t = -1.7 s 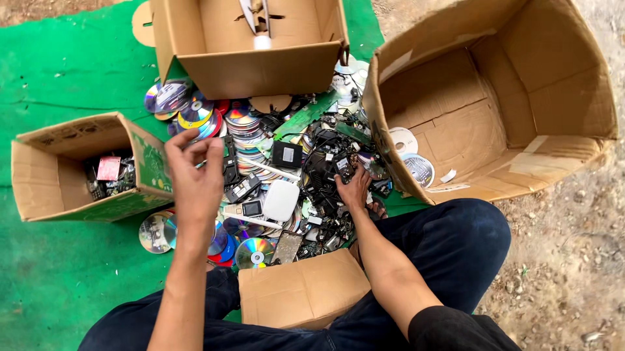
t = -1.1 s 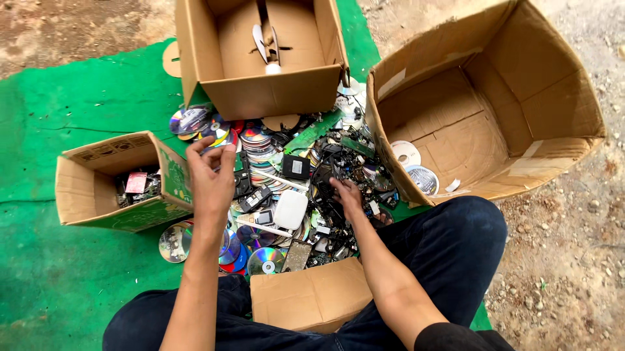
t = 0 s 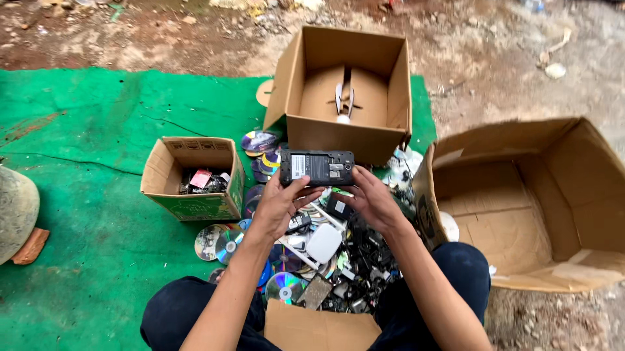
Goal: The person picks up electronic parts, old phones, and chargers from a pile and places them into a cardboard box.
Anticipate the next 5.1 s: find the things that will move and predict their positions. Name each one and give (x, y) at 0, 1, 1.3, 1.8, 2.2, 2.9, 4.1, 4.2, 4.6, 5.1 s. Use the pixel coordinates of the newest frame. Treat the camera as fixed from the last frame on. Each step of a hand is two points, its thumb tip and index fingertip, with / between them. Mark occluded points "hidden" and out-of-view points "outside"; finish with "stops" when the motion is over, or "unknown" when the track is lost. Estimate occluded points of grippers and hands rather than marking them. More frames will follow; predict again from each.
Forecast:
black smartphone without back cover: (317, 168) (339, 186) (327, 178) (323, 173) (320, 180) (312, 174) (218, 180) (208, 182) (198, 190) (198, 190)
left hand: (309, 179)/(305, 172) (336, 199)/(329, 190) (332, 190)/(325, 181) (333, 178)/(325, 169) (329, 177)/(330, 174) (311, 173)/(304, 169) (288, 161)/(275, 160) (282, 158)/(275, 158) (278, 158)/(275, 158) (286, 164)/(270, 158)
right hand: (351, 172)/(347, 162) (356, 169)/(354, 164) (339, 183)/(340, 172) (334, 184)/(331, 172) (339, 186)/(342, 171) (335, 180)/(334, 170) (225, 169)/(231, 161) (215, 171)/(220, 164) (222, 172)/(218, 169) (346, 225)/(346, 220)

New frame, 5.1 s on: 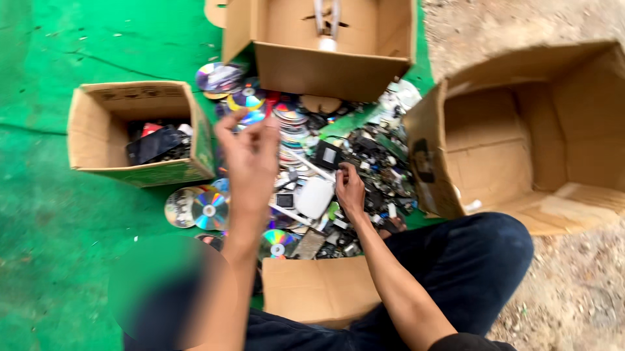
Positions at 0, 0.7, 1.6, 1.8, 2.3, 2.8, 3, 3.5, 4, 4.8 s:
narrow green circuit board: hidden hidden (325, 140) (336, 140) (342, 139) hidden hidden hidden hidden hidden
left hand: (275, 125)/(249, 114) (305, 177)/(293, 160) (304, 144)/(306, 136) (314, 143)/(315, 132) (318, 148)/(313, 120) (281, 136)/(257, 112) (282, 137)/(267, 113) (267, 135)/(260, 111) (303, 127)/(281, 102) (306, 133)/(280, 112)
right hand: (340, 174)/(339, 167) (369, 177)/(370, 178) (354, 143)/(356, 115) (365, 135)/(351, 125) (361, 146)/(360, 121) (283, 132)/(276, 130) (191, 127)/(197, 133) (167, 129)/(179, 127) (350, 176)/(348, 173) (373, 182)/(375, 177)

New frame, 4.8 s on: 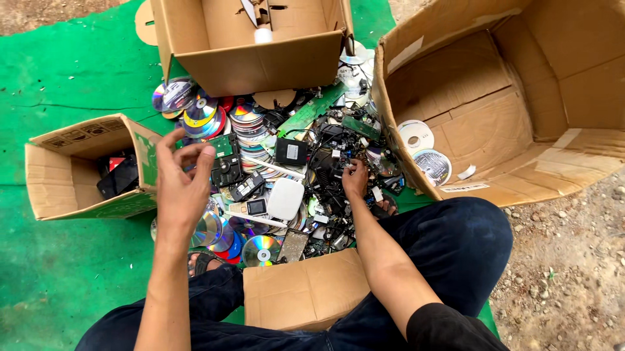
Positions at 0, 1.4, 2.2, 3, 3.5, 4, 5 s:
black power adapter with cable: hidden (343, 162) (188, 158) (174, 179) (216, 167) (222, 189) (184, 172)
left hand: (209, 149)/(180, 132) (201, 148)/(171, 130) (197, 161)/(216, 165) (178, 177)/(185, 180) (206, 165)/(237, 172) (227, 195)/(226, 205) (173, 179)/(200, 188)
right hand: (352, 168)/(354, 162) (352, 150)/(349, 155) (289, 150)/(290, 148) (305, 166)/(299, 165) (250, 177)/(245, 169) (307, 145)/(301, 141) (251, 170)/(246, 154)

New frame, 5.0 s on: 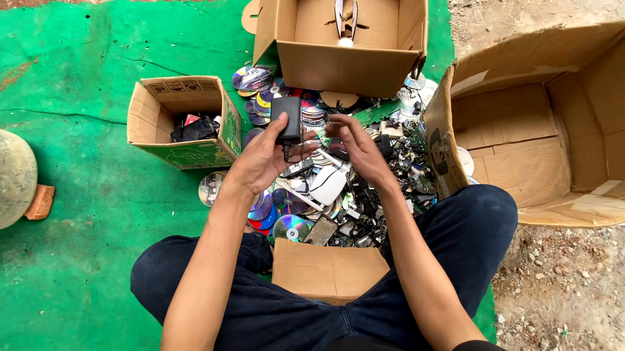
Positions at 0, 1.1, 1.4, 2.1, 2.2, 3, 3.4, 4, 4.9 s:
black power adapter with cable: (286, 119) (292, 116) (288, 112) (335, 150) (336, 149) (271, 111) (307, 131) (324, 144) (293, 126)
left hand: (288, 116)/(302, 130) (284, 112)/(287, 119) (286, 108)/(293, 117) (332, 140)/(338, 141) (338, 143)/(344, 141) (276, 107)/(259, 108) (310, 137)/(293, 121) (322, 141)/(320, 131) (297, 131)/(281, 114)
right hand: (333, 135)/(328, 124) (317, 148)/(317, 152) (333, 124)/(331, 120) (341, 121)/(337, 119) (340, 118)/(336, 117) (311, 153)/(308, 150) (326, 144)/(329, 142) (330, 129)/(325, 133) (327, 143)/(326, 143)

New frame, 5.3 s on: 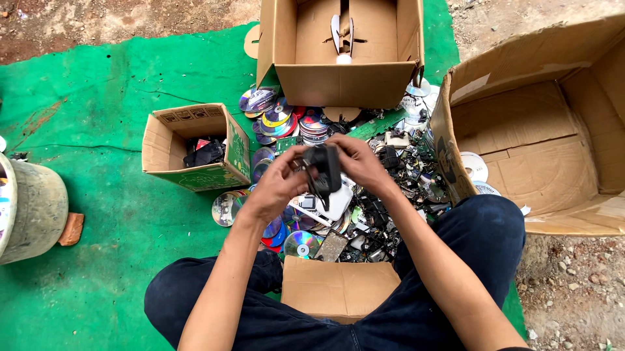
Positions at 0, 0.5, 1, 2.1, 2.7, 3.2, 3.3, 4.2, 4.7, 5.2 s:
black power adapter with cable: (323, 168) (266, 141) (311, 161) (280, 142) (338, 180) (314, 150) (313, 147) (313, 139) (349, 72) (372, 75)
left hand: (319, 173)/(315, 152) (269, 141)/(252, 140) (313, 168)/(301, 152) (275, 145)/(261, 144) (326, 184)/(324, 156) (307, 153)/(305, 135) (308, 152)/(304, 135) (310, 138)/(311, 128) (281, 140)/(282, 137) (280, 148)/(284, 148)
right hand: (323, 149)/(316, 155) (302, 180)/(295, 179) (323, 167)/(328, 166) (303, 177)/(298, 184) (339, 153)/(341, 155) (332, 136)/(327, 131) (330, 136)/(324, 131) (309, 147)/(321, 117) (363, 61)/(353, 71) (370, 64)/(372, 67)

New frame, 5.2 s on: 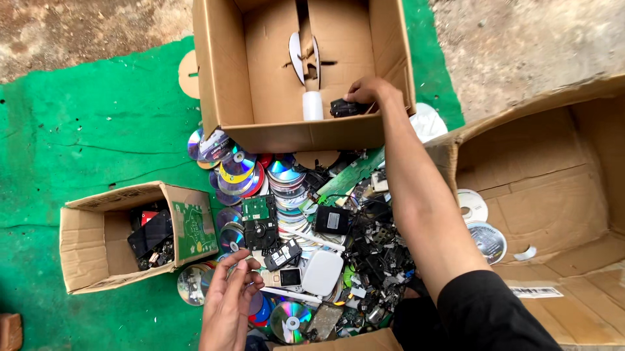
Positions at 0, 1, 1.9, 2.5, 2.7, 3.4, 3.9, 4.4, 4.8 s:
black network adapter box with white label: (332, 220) (327, 219) (329, 246) (291, 345) (293, 333) (291, 332) (269, 336) (142, 246) (164, 240)
left hand: (242, 263)/(248, 252) (216, 289)/(220, 273) (236, 275)/(231, 257) (292, 321)/(275, 279) (291, 329)/(278, 294) (292, 322)/(283, 300) (277, 327)/(261, 290) (194, 328)/(155, 298) (137, 344)/(135, 298)
right hand: (344, 95)/(347, 95) (336, 218)/(335, 187) (322, 253)/(348, 217) (310, 308)/(306, 270) (309, 295)/(306, 264) (325, 280)/(313, 273) (309, 294)/(305, 270) (163, 223)/(166, 206) (165, 225)/(171, 219)

